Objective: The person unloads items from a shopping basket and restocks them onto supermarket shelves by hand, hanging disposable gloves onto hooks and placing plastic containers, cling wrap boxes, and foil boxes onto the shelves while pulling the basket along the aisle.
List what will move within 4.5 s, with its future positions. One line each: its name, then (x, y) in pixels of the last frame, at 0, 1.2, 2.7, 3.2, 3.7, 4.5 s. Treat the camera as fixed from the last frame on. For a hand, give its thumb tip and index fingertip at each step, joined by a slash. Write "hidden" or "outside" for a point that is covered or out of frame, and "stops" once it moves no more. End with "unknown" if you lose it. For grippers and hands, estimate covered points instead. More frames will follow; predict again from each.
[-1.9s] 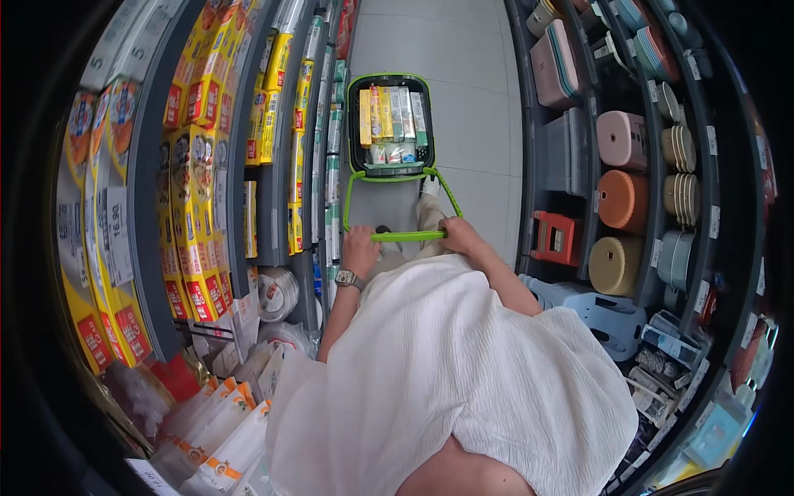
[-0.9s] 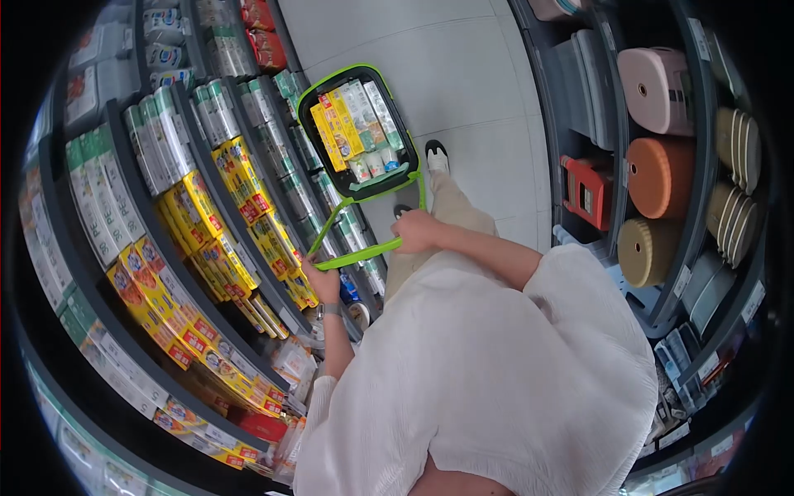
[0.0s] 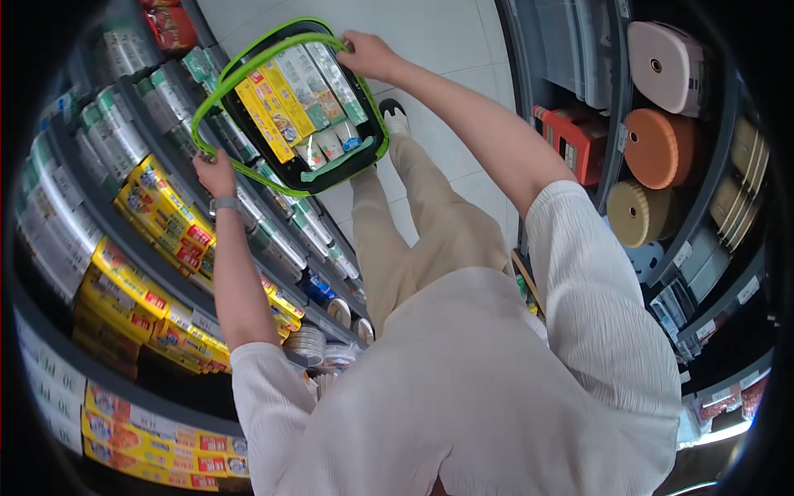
white and green PE cling wrap box: (336, 82) (336, 82) (343, 89) (403, 174) (446, 271) (354, 421)
left hand: (219, 146)/(203, 149) (287, 136)/(281, 128) (352, 117)/(353, 120) (430, 236)/(431, 234) (428, 388)/(393, 347) (340, 475)/(326, 462)
right hand: (337, 57)/(339, 44) (344, 82)/(343, 54) (395, 184)/(397, 184) (408, 176)/(395, 184) (517, 360)/(468, 320) (415, 449)/(400, 422)

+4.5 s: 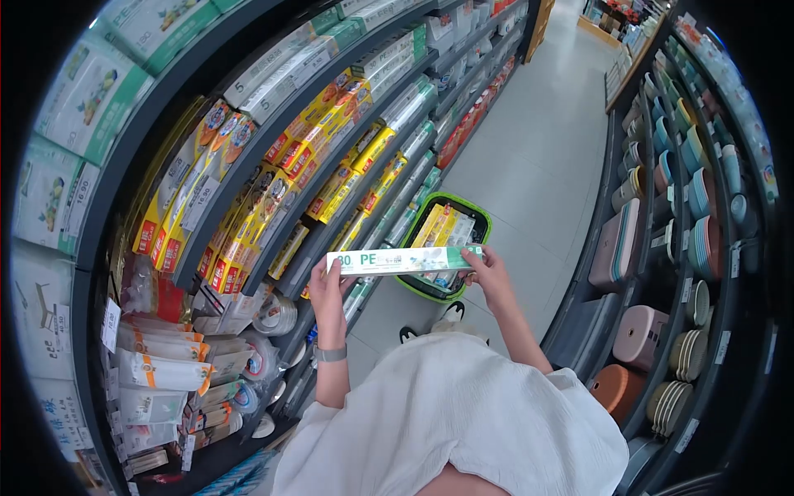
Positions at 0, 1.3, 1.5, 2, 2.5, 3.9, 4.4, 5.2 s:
white and green PE cling wrap box: (404, 260) (484, 264) (521, 252) (591, 226) (591, 204) (412, 43) (391, 50) (389, 52)
left hand: (337, 262)/(336, 256) (415, 273)/(414, 261) (473, 261)/(459, 241) (584, 233)/(571, 201) (582, 203)/(569, 177) (426, 54)/(396, 49) (394, 58)/(365, 54) (398, 61)/(366, 55)
right hand: (463, 255)/(462, 251) (557, 262)/(556, 247) (585, 251)/(586, 236) (640, 236)/(636, 225) (634, 217)/(634, 210) (455, 27)/(451, 14) (435, 21)/(429, 11) (434, 25)/(426, 14)

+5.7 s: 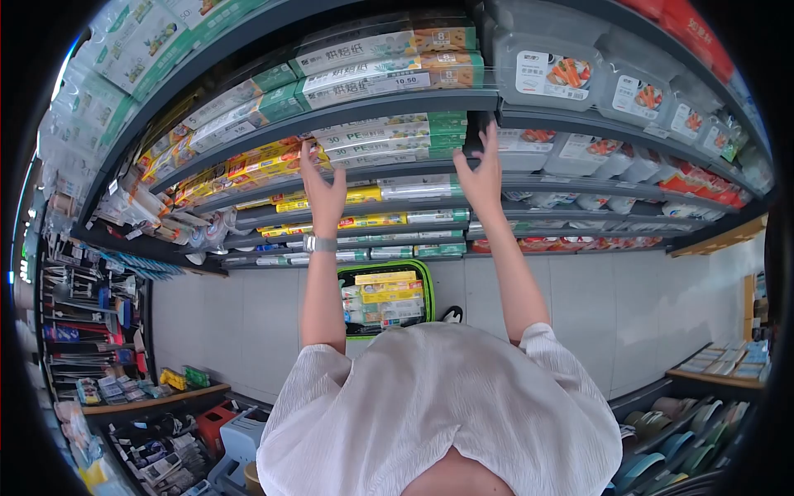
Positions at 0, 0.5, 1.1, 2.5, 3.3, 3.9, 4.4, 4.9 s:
left hand: (338, 170)/(308, 147) (353, 361)/(351, 362) (316, 329)/(316, 329) (263, 356)/(262, 355) (248, 323)/(247, 324) (269, 309)/(268, 312) (312, 317)/(313, 317) (340, 311)/(339, 311)
right hand: (460, 153)/(491, 127) (481, 368)/(483, 372) (417, 368)/(422, 369) (327, 426)/(328, 425) (289, 404)/(291, 404) (301, 403)/(300, 403) (342, 369)/(344, 372) (340, 332)/(341, 336)

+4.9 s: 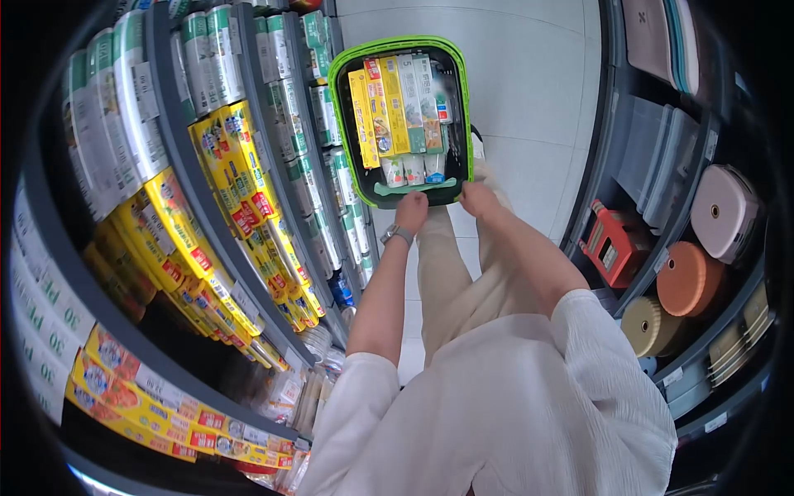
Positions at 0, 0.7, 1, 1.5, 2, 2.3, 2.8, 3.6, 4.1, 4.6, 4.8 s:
yellow Glad cling wrap box: (378, 107) (378, 107) (378, 107) (378, 107) (378, 108) (378, 108) (401, 178) (414, 230) (340, 449) (339, 467) (339, 459)
left hand: (423, 195)/(423, 197) (399, 154)/(401, 153) (383, 161)/(385, 158) (382, 162)/(379, 164) (381, 146)/(387, 149) (380, 143)/(386, 149) (422, 224)/(416, 223) (294, 269)/(258, 205) outside/(266, 485) outside/(309, 493) outside/(303, 484)
right hand: (460, 197)/(466, 194) (433, 200)/(436, 201) (435, 204)/(438, 205) (439, 198)/(444, 200) (440, 197)/(443, 200) (442, 198)/(444, 200) (414, 198)/(416, 197) (491, 376)/(471, 301) (544, 489)/(528, 465) outside outside/(340, 495)

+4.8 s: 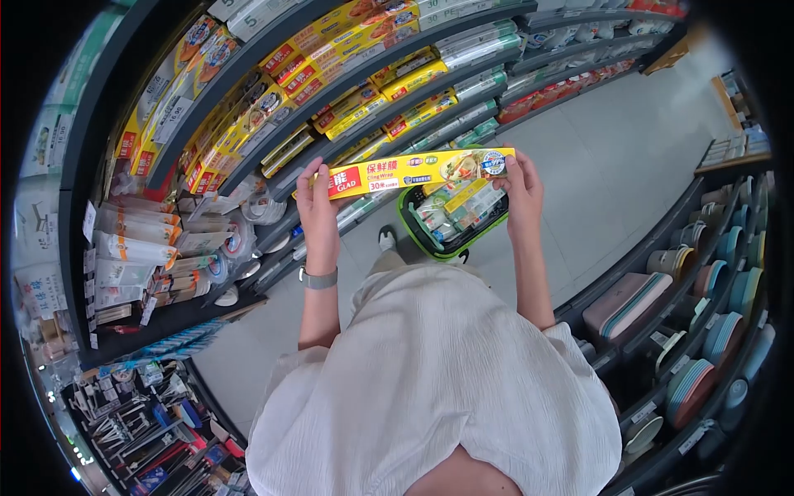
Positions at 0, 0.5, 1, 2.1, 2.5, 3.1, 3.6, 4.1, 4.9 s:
yellow Glad cling wrap box: (419, 171) (362, 151) (292, 156) (218, 144) (220, 141) (221, 139) (219, 132) stops
left hand: (321, 170)/(326, 161) (264, 172)/(261, 153) (222, 203)/(208, 184) (182, 192)/(172, 193) (192, 185)/(172, 188) (196, 182)/(171, 182) (197, 197)/(176, 197) (252, 224)/(247, 219) (348, 251)/(345, 253)
right hand: (511, 157)/(503, 150) (461, 137)/(454, 133) (357, 123)/(364, 104) (250, 106)/(260, 86) (250, 113)/(264, 82) (248, 118)/(269, 81) (248, 123)/(252, 90) (436, 254)/(438, 252) (453, 313)/(451, 316)

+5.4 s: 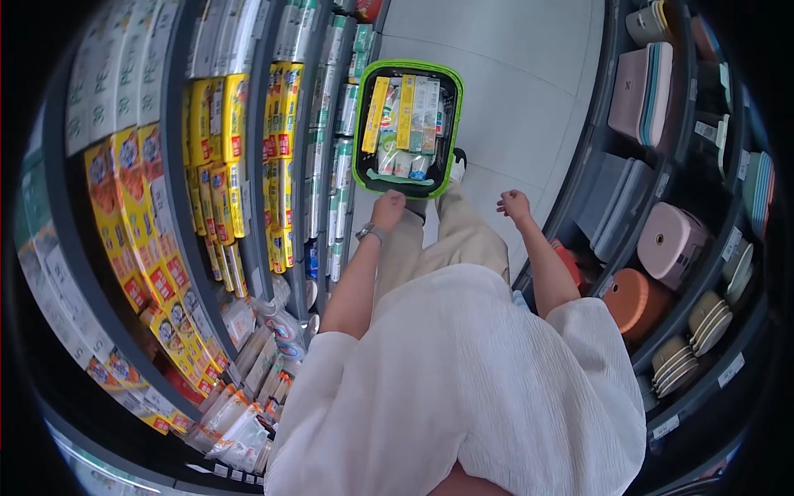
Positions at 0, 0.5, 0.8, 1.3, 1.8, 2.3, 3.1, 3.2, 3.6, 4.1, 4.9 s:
yellow and silver Glad foil box: (406, 112) (406, 112) (406, 112) (406, 114) (426, 161) (403, 152) (333, 185) (320, 191) (279, 250) (259, 285) (136, 400)
left hand: (401, 197)/(401, 198) (412, 174)/(410, 178) (407, 151)/(394, 146) (419, 140)/(402, 136) (427, 197)/(419, 181) (389, 131)/(355, 104) (278, 309)/(237, 292) (267, 326)/(224, 307) (230, 388)/(199, 371) (234, 399)/(208, 392) (193, 471)/(186, 475)
right hand: (501, 193)/(500, 197) (432, 165)/(435, 167) (427, 165)/(429, 167) (426, 175)/(427, 180) (417, 177)/(417, 186) (461, 213)/(468, 178) (435, 136)/(430, 89) (408, 161)/(407, 103) (304, 299)/(312, 223) (267, 348)/(255, 308) (133, 445)/(105, 424)

